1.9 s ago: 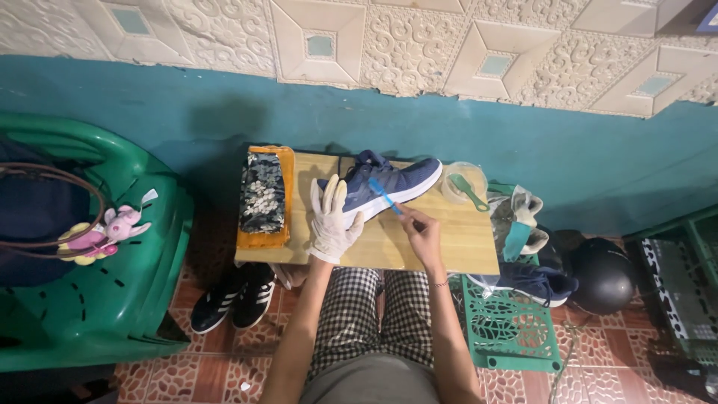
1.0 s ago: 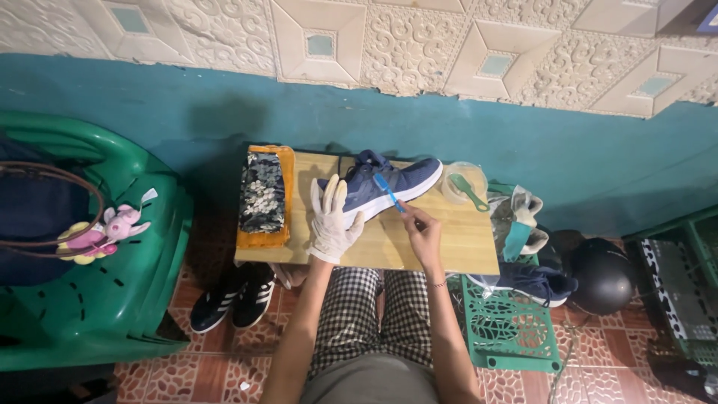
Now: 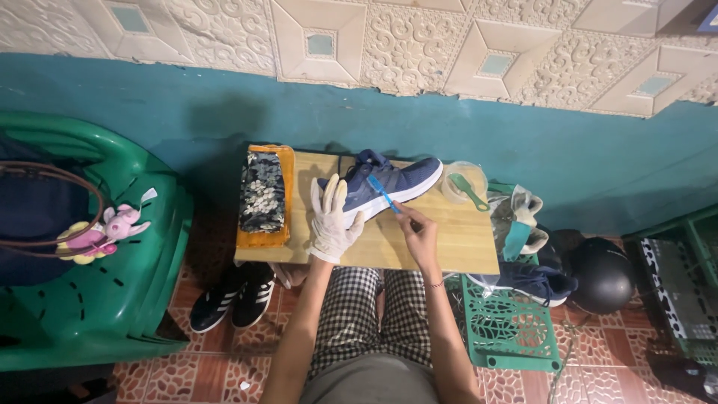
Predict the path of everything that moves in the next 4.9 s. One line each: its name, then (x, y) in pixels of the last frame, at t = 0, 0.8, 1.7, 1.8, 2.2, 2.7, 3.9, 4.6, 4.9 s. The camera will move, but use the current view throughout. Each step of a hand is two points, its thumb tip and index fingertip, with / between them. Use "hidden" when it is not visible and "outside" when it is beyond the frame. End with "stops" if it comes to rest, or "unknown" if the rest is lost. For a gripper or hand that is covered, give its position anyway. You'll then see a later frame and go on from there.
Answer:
blue toothbrush: (389, 202) (390, 207) (380, 210) (379, 207) (379, 204) (372, 210) (380, 208) (386, 204) (386, 204)
right hand: (399, 215)/(391, 207) (398, 220)/(393, 215) (387, 221)/(381, 213) (390, 218)/(383, 210) (389, 218)/(382, 208) (382, 223)/(375, 217) (390, 219)/(384, 219) (397, 217)/(388, 210) (396, 217)/(388, 210)

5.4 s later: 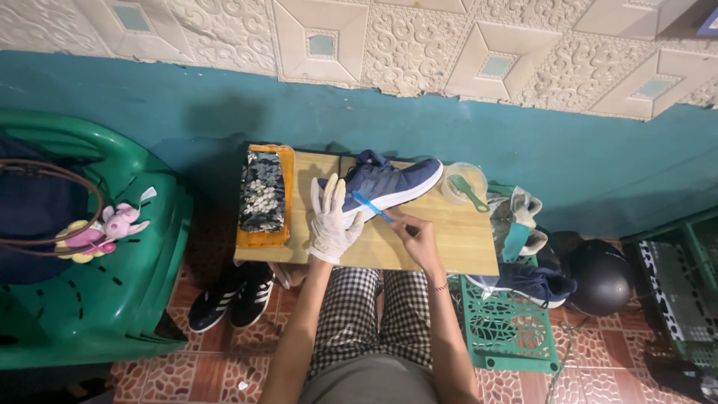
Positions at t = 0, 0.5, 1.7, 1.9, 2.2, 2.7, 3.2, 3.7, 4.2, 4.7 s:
blue toothbrush: (379, 212) (387, 203) (388, 203) (382, 212) (383, 211) (391, 203) (381, 210) (381, 208) stops

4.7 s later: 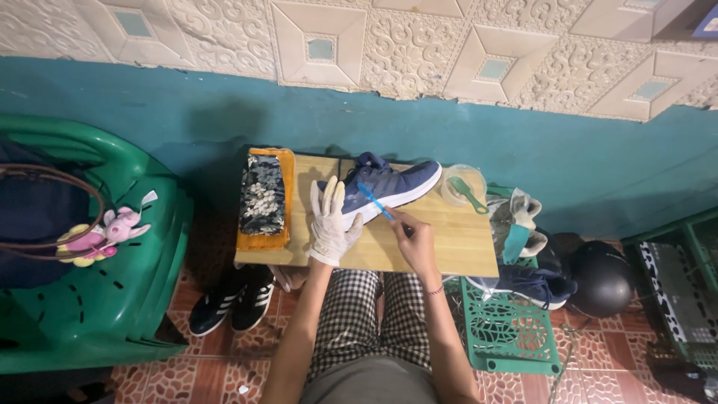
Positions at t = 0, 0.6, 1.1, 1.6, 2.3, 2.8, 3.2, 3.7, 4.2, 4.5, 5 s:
blue toothbrush: (381, 206) (390, 205) (389, 209) (400, 200) (394, 206) (402, 205) (406, 203) (405, 211) (408, 207) stops
right hand: (394, 223)/(385, 214) (400, 218)/(392, 210) (399, 221)/(392, 219) (408, 217)/(403, 207) (402, 219)/(396, 211) (411, 217)/(404, 210) (415, 217)/(409, 205) (412, 223)/(408, 217) (417, 220)/(411, 213) (422, 220)/(416, 208) (421, 221)/(417, 208)

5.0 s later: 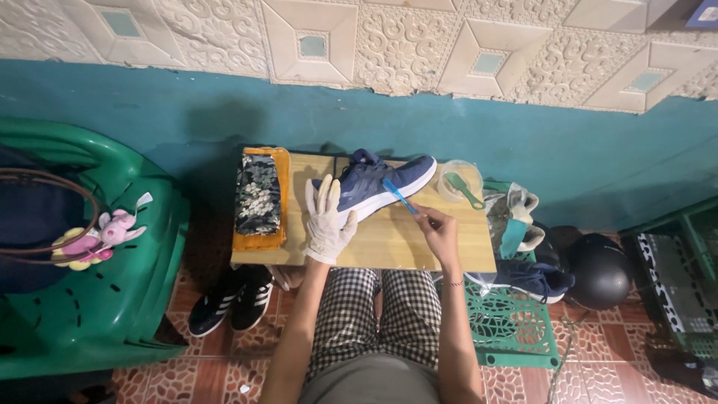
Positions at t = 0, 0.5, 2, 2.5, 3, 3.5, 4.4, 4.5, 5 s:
blue toothbrush: (406, 203) (468, 189) (428, 186) (392, 206) (402, 190) (465, 187) (467, 174) (452, 173) (386, 202)
right hand: (417, 217)/(412, 205) (472, 209)/(471, 193) (437, 210)/(434, 196) (406, 215)/(400, 205) (413, 203)/(407, 195) (474, 196)/(470, 192) (475, 190)/(471, 182) (464, 194)/(457, 181) (403, 211)/(393, 204)

